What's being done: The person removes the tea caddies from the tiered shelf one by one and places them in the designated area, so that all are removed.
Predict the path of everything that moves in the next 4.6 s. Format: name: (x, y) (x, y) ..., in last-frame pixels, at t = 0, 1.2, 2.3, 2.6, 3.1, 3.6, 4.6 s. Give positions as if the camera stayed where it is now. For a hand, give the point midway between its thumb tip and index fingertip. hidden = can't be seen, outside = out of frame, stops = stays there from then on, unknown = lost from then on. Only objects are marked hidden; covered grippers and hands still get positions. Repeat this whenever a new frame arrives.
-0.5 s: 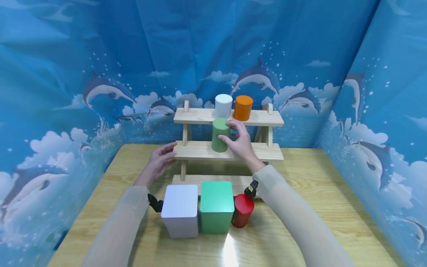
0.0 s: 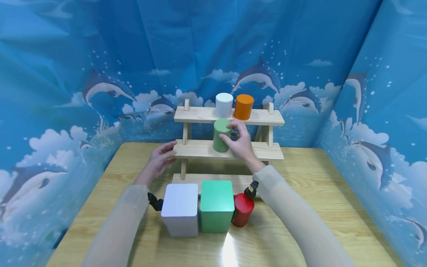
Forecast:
light green cylindrical tea caddy: (222, 135) (231, 141) (246, 154) (250, 159) (257, 164) (267, 173) (269, 200)
right hand: (223, 131) (235, 136) (251, 150) (255, 155) (265, 162) (274, 171) (276, 199)

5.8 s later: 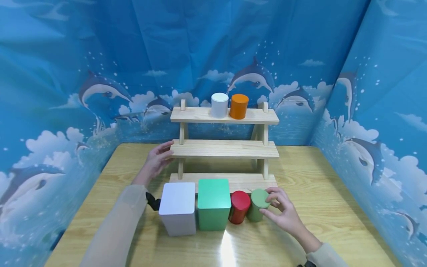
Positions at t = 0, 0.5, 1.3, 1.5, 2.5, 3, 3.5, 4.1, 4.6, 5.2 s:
right hand: (264, 208) (267, 203) (269, 195) (269, 193) (268, 166) (265, 156) (262, 147) (262, 136) (259, 127) (253, 118)

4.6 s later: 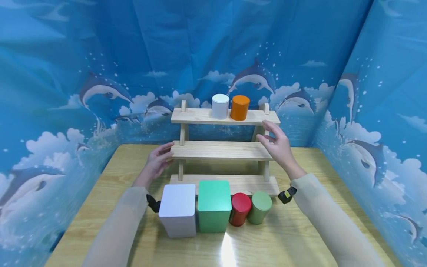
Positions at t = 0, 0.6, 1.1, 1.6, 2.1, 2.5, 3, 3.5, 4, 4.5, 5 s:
orange cylindrical tea caddy: (240, 108) (240, 108) (240, 108) (240, 108) (239, 108) (242, 109) (243, 111) (246, 114) (248, 118) (251, 125) (254, 137)
right hand: (260, 128) (254, 120) (250, 112) (244, 105) (242, 102) (243, 104) (244, 106) (248, 109) (251, 114) (254, 121) (257, 134)

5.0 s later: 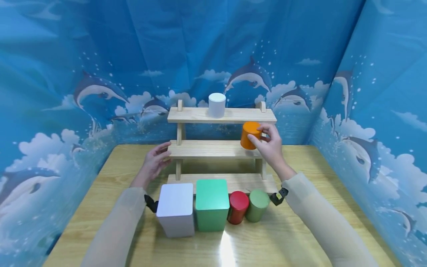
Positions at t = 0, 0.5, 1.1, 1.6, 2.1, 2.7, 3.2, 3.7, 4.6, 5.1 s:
orange cylindrical tea caddy: (251, 136) (256, 144) (263, 156) (271, 166) (275, 178) (280, 191) (279, 199) (278, 206) stops
right hand: (254, 132) (260, 143) (267, 156) (276, 166) (279, 180) (284, 193) (283, 202) (282, 208) stops

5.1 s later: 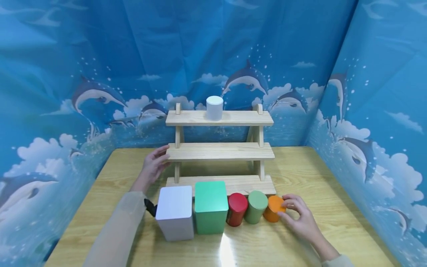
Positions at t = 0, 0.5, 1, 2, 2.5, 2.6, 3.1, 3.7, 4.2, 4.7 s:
right hand: (280, 211) (280, 204) (279, 195) (273, 178) (266, 168) (264, 167) (257, 157) (247, 140) (238, 126) (232, 118)

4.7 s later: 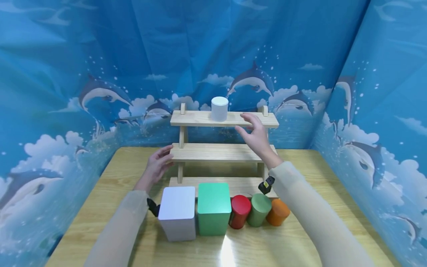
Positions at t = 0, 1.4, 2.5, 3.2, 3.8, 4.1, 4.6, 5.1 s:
white cylindrical tea caddy: (220, 108) (220, 108) (222, 111) (225, 111) (226, 120) (227, 124) (228, 134) (232, 145)
right hand: (237, 119) (223, 103) (222, 106) (226, 105) (229, 113) (231, 117) (233, 128) (238, 139)

